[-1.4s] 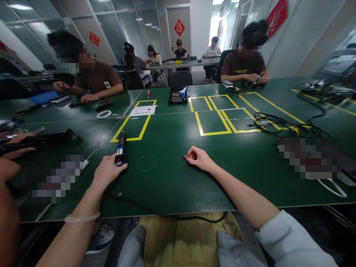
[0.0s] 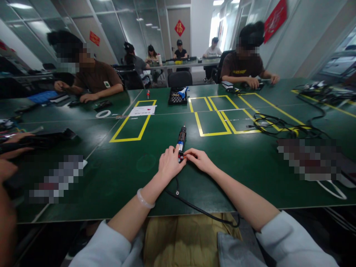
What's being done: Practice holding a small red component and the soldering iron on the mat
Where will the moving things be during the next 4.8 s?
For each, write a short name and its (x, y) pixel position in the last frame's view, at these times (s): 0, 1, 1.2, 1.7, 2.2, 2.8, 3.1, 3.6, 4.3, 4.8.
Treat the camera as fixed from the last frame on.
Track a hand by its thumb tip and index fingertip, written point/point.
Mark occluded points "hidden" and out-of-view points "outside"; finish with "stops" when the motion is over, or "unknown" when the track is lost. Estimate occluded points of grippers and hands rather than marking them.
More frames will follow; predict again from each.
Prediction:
black corded soldering iron tool with blue label: (181, 143) (112, 150) (101, 152) stops
small red component: (182, 157) (106, 165) (100, 165) (148, 156) (183, 157) stops
left hand: (186, 158)/(179, 145) (112, 164)/(104, 155) (102, 166)/(93, 158) (150, 150)/(150, 150) (183, 153)/(186, 151) (187, 160)/(184, 158) (187, 161)/(184, 157) (186, 160)/(183, 157) (156, 149)/(155, 142) (103, 169)/(95, 164)

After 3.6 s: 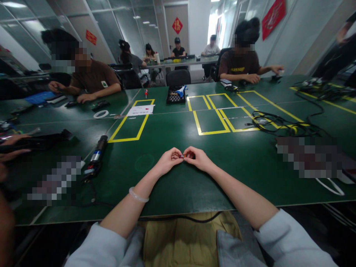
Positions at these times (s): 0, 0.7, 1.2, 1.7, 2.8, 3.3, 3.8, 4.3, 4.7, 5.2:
black corded soldering iron tool with blue label: (97, 155) (97, 155) (98, 154) hidden (181, 144) (178, 143) (134, 148) (99, 153) stops
small red component: (182, 156) (183, 156) (183, 157) (182, 156) (183, 156) (178, 156) (132, 162) (103, 165) (114, 153) (184, 154)
left hand: (185, 160)/(182, 156) (154, 149)/(153, 142) (101, 170)/(93, 165) unknown

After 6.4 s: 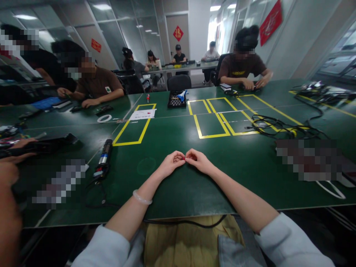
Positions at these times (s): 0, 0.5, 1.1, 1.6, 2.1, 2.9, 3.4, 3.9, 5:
black corded soldering iron tool with blue label: (104, 158) (104, 158) (104, 158) (104, 158) (126, 153) (147, 148) (182, 145) (183, 145) (130, 155)
small red component: (185, 158) (184, 159) (185, 158) (185, 158) (184, 159) (183, 159) (187, 156) (186, 156) (127, 169)
left hand: (186, 162)/(184, 158) (186, 162)/(184, 159) (184, 160)/(184, 158) (163, 158)/(164, 153) unknown

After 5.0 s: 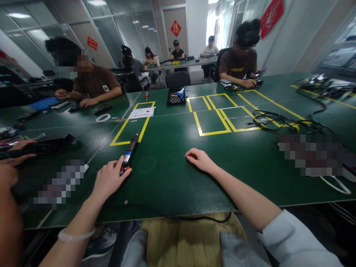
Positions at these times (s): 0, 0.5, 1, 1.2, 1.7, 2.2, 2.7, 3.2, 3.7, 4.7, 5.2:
black corded soldering iron tool with blue label: (129, 154) (106, 157) (104, 158) (104, 158) (104, 158) (104, 158) (104, 158) (104, 158) (104, 158) (110, 157) (155, 145)
small red component: (127, 168) (104, 171) (143, 157) (173, 156) (183, 157) stops
left hand: (129, 169)/(123, 158) (107, 171)/(101, 164) (141, 157)/(142, 156) (174, 153)/(175, 152) (185, 155)/(187, 150) (183, 153)/(185, 156) (187, 159)/(185, 156) (186, 159)/(184, 156) (179, 157)/(180, 153) (118, 171)/(110, 163) (161, 161)/(155, 151)

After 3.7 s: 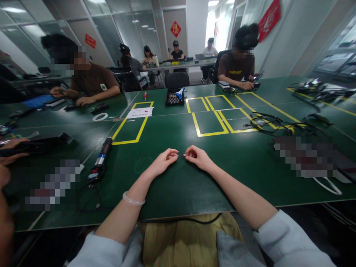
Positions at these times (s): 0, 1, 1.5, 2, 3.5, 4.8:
black corded soldering iron tool with blue label: (102, 158) (108, 156) (154, 145) (181, 144) (168, 143) (98, 157)
small red component: (184, 155) (183, 157) (183, 157) (186, 155) (166, 157) hidden
left hand: (178, 158)/(178, 153) (115, 171)/(107, 163) (160, 161)/(154, 151) (183, 162)/(180, 147) (168, 158)/(163, 146) unknown

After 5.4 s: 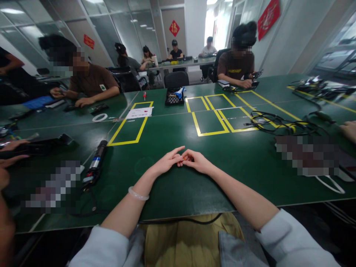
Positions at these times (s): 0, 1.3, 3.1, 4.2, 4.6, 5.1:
black corded soldering iron tool with blue label: (96, 161) (96, 161) (111, 155) (181, 144) (182, 143) (165, 146)
small red component: (182, 159) (183, 157) (183, 157) (184, 156) (184, 156) (162, 162)
left hand: (183, 157)/(185, 147) (184, 160)/(182, 158) (120, 170)/(112, 167) (186, 161)/(180, 146) (187, 158)/(180, 145) (166, 162)/(161, 149)
right hand: (183, 163)/(182, 160) (185, 160)/(184, 156) (186, 159)/(185, 155) stops

